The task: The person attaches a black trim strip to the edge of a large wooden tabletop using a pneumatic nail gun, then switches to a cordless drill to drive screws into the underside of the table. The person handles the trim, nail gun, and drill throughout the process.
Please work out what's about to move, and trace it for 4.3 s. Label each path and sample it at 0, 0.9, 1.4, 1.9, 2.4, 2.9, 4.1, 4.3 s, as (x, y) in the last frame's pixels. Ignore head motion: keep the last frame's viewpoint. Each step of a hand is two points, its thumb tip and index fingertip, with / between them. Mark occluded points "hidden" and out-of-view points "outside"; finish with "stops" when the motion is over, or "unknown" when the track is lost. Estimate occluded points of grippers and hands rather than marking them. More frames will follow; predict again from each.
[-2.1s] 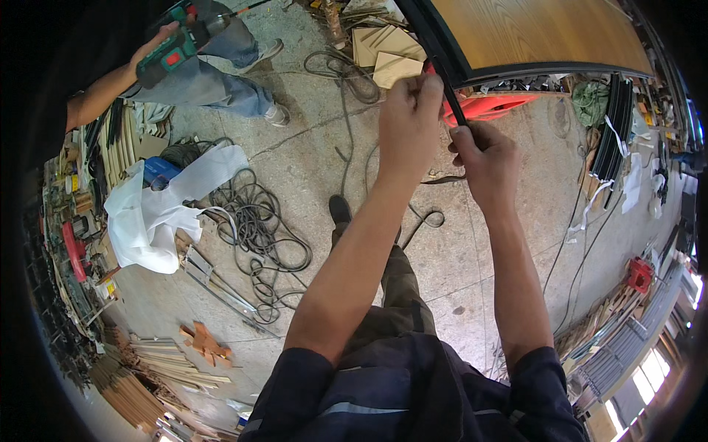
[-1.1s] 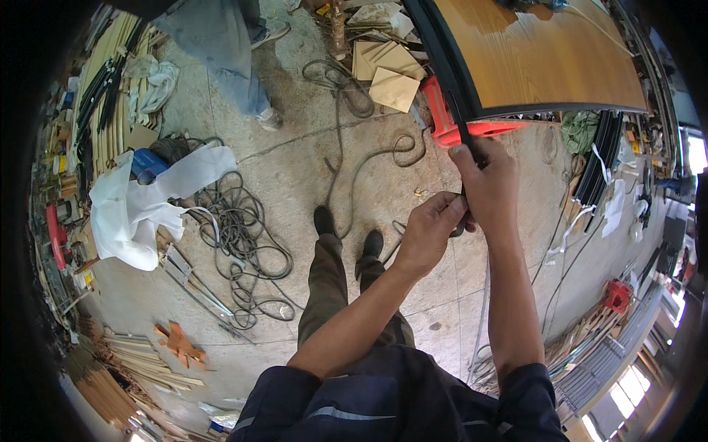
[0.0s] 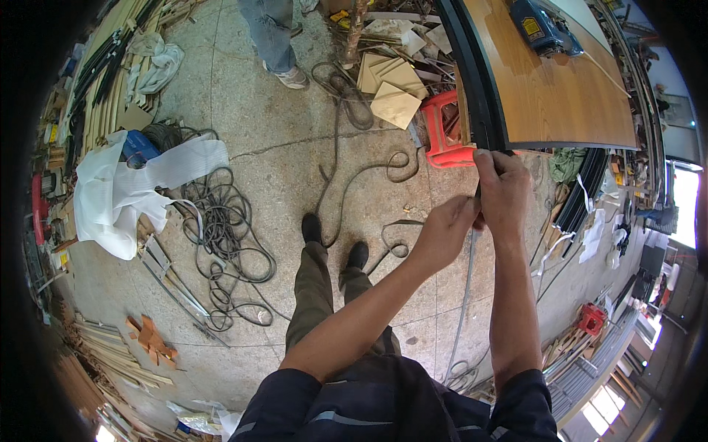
black rubber trim strip: (478, 194) (473, 175) (478, 232) (484, 221) (479, 225) (474, 230) (469, 260) (483, 245)
left hand: (476, 204)/(481, 214) (480, 188)/(481, 202) (488, 169)/(493, 181) (480, 188)/(489, 200) (476, 177)/(485, 184) (487, 169)/(485, 175) (469, 169)/(483, 182) (474, 144)/(488, 159)
right hand: (482, 154)/(488, 163) (451, 255)/(444, 245) (463, 267)/(459, 273) (476, 245)/(469, 254) (478, 248)/(472, 245) (459, 258)/(463, 249) (480, 306)/(469, 302) (476, 306)/(465, 301)

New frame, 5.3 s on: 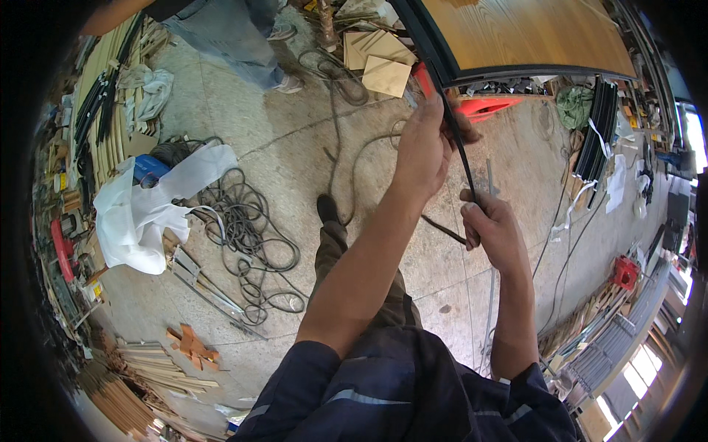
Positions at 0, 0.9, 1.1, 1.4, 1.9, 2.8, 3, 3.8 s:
black rubber trim strip: (465, 161) (451, 178) (440, 184) (468, 186) (467, 214) (465, 255) (468, 258) (462, 270)
left hand: (428, 97)/(457, 106) (434, 84)/(457, 100) (434, 84)/(462, 101) (429, 80)/(452, 99) (429, 83)/(449, 100) (427, 81)/(454, 98) (431, 92)/(456, 105) (437, 98)/(460, 115)
right hand: (465, 206)/(458, 204) (479, 237)/(475, 229) (483, 229)/(477, 222) (477, 250)/(476, 248) (477, 351)/(480, 347) (484, 428)/(479, 432) (487, 428)/(483, 432) (500, 408)/(498, 410)

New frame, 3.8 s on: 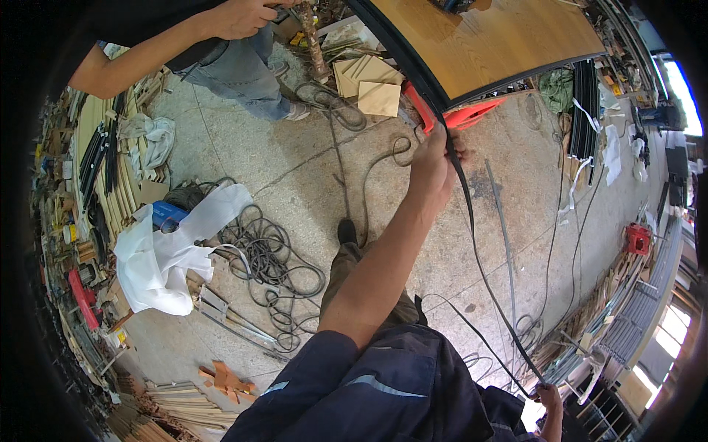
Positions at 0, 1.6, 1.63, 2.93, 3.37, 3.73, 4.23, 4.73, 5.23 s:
black rubber trim strip: (479, 263) (470, 239) (470, 238) (457, 240) (480, 224) (472, 233) (485, 224) (471, 230) (474, 232)
left hand: (434, 123)/(455, 134) (432, 126)/(445, 134) (431, 123)/(444, 131) (425, 113)/(441, 122) (407, 109)/(425, 118) (397, 106)/(414, 122) (394, 99)/(410, 123) (397, 101)/(418, 123) (410, 108)/(440, 126)
right hand: (537, 387)/(535, 390) (532, 352)/(529, 350) (532, 351)/(529, 349) (513, 339)/(511, 339) (517, 304)/(515, 306) (513, 306)/(510, 307) (504, 318)/(501, 319) (496, 314)/(494, 309) (502, 299)/(501, 297)

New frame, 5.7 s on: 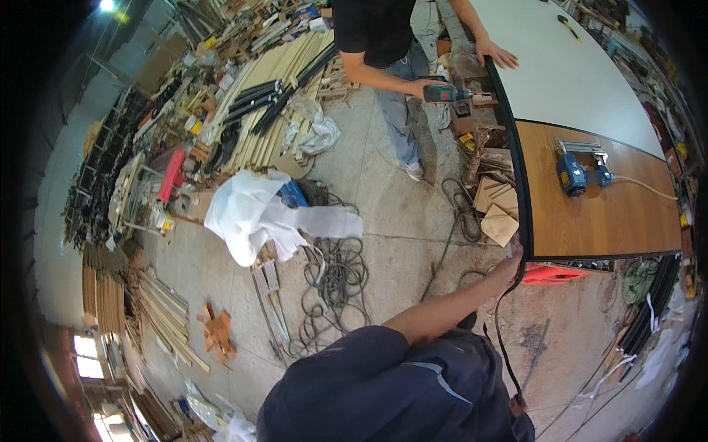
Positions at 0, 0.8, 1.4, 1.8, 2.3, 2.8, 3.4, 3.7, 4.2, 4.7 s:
black rubber trim strip: (498, 331) (508, 324) (524, 339) (494, 356) (507, 355) (519, 348) (510, 339) (521, 327) (518, 315) (499, 355)
left hand: (521, 247)/(525, 268) (512, 240)/(525, 256) (515, 243)/(528, 261) (512, 243)/(518, 261) stops
right hand: (513, 397)/(512, 399) (542, 363)/(541, 366) (544, 397)/(543, 398) outside outside (504, 431)/(504, 431) (509, 393)/(508, 394) (515, 374)/(511, 375) (505, 356)/(510, 357) outside

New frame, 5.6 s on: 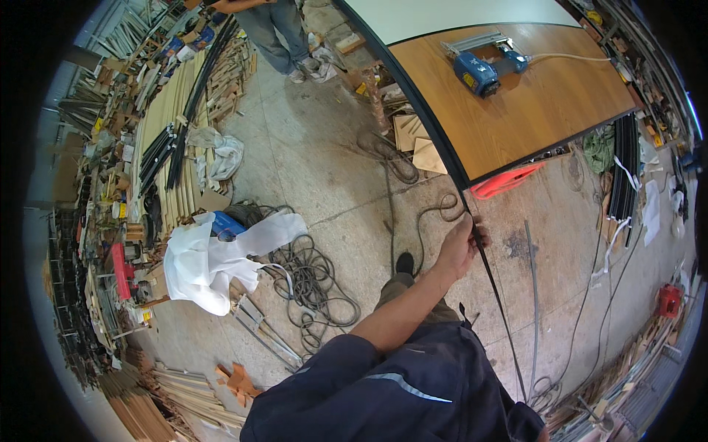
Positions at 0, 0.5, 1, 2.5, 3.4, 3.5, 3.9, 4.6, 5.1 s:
black rubber trim strip: (501, 309) (506, 318) (506, 292) (502, 288) (509, 313) (513, 311) (507, 309) (495, 280) (495, 283)
left hand: (465, 217)/(481, 221) (465, 227)/(480, 233) (463, 198)/(478, 202) (459, 187)/(469, 193) (472, 230)/(488, 241) (474, 228)/(489, 242) (472, 226)/(485, 241) (467, 209)/(482, 215) (466, 197)/(479, 202)
right hand: (518, 415)/(516, 411) (522, 404)/(521, 400) (526, 371)/(522, 368) (515, 365)/(518, 363) (527, 384)/(525, 385) (528, 383)/(526, 385) (529, 376)/(529, 378) (523, 347)/(525, 350) (527, 349)/(527, 350)

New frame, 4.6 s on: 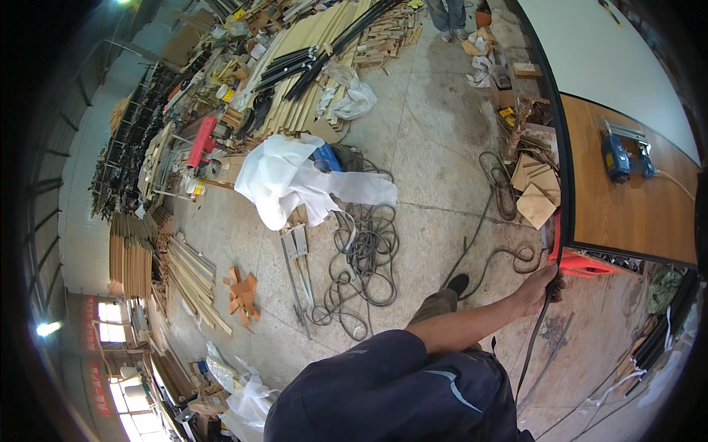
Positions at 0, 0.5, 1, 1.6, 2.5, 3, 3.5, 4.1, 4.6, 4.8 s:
left hand: (553, 264)/(560, 276) (556, 254)/(563, 264) (555, 247)/(562, 256) (552, 241)/(558, 253) (550, 247)/(557, 257) (546, 236)/(553, 244) (542, 240)/(547, 248) (544, 241)/(551, 251) (553, 240)/(558, 252) (553, 240)/(558, 251)
right hand: (507, 417)/(507, 420) (509, 421)/(508, 422) (506, 421)/(504, 421) (501, 424)/(502, 421) (503, 426)/(496, 429) (497, 419)/(493, 419) (498, 414)/(495, 412) (500, 420)/(497, 419) (505, 417)/(502, 416) (505, 416)/(502, 414)

